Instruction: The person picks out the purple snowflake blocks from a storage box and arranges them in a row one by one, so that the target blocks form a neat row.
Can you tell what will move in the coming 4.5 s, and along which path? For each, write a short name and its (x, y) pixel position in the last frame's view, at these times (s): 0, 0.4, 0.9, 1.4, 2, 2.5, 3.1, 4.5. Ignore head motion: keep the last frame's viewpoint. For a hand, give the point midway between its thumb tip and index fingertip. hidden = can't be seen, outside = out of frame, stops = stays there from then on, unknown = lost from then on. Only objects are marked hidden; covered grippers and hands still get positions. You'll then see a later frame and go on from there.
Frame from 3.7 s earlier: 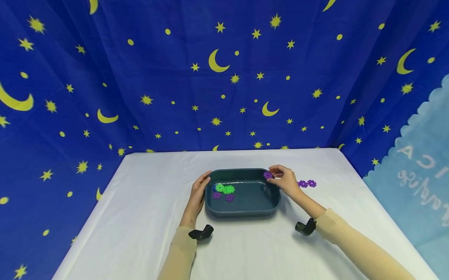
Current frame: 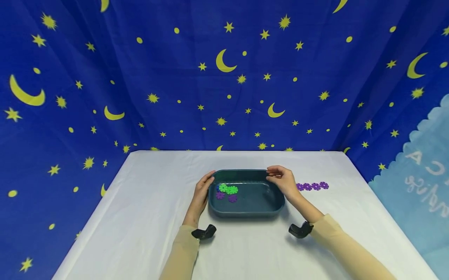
purple snowflake block: (233, 198) (233, 198) (233, 198) (233, 198) (231, 199) (233, 195) (257, 179) (317, 173)
right hand: (266, 173) (249, 177) (235, 185) (232, 195) (228, 198) (229, 193) (253, 178) (315, 172)

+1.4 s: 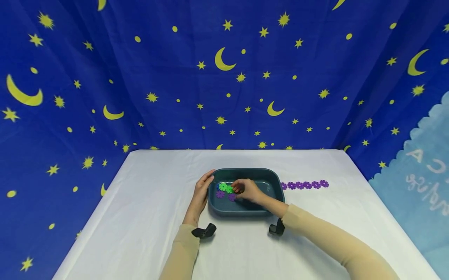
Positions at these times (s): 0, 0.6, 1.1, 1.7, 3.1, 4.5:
purple snowflake block: (232, 197) (231, 198) (233, 194) (257, 178) (317, 171) (333, 181)
right hand: (232, 194) (227, 197) (228, 192) (253, 177) (315, 170) (331, 180)

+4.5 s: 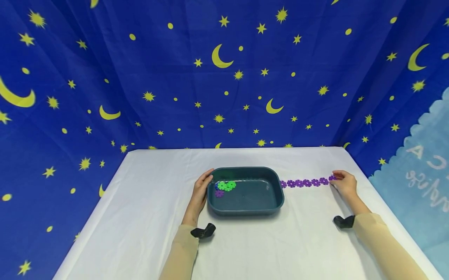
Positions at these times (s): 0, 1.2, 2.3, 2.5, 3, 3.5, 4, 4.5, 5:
purple snowflake block: (220, 193) (220, 193) (220, 193) (220, 193) (220, 193) (218, 195) (218, 197) (223, 188) (248, 171)
right hand: (331, 178) (291, 166) (240, 175) (232, 179) (220, 191) (216, 196) (215, 197) (219, 187) (244, 171)

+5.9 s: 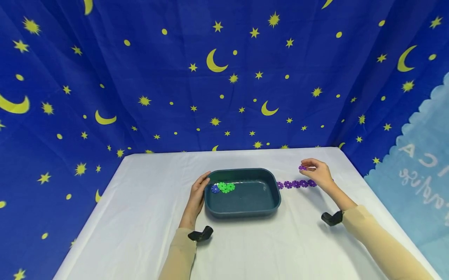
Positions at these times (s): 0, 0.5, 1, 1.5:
purple snowflake block: (302, 167) (323, 169) (333, 175) (336, 176)
right hand: (299, 166) (322, 168) (331, 173) (333, 175)

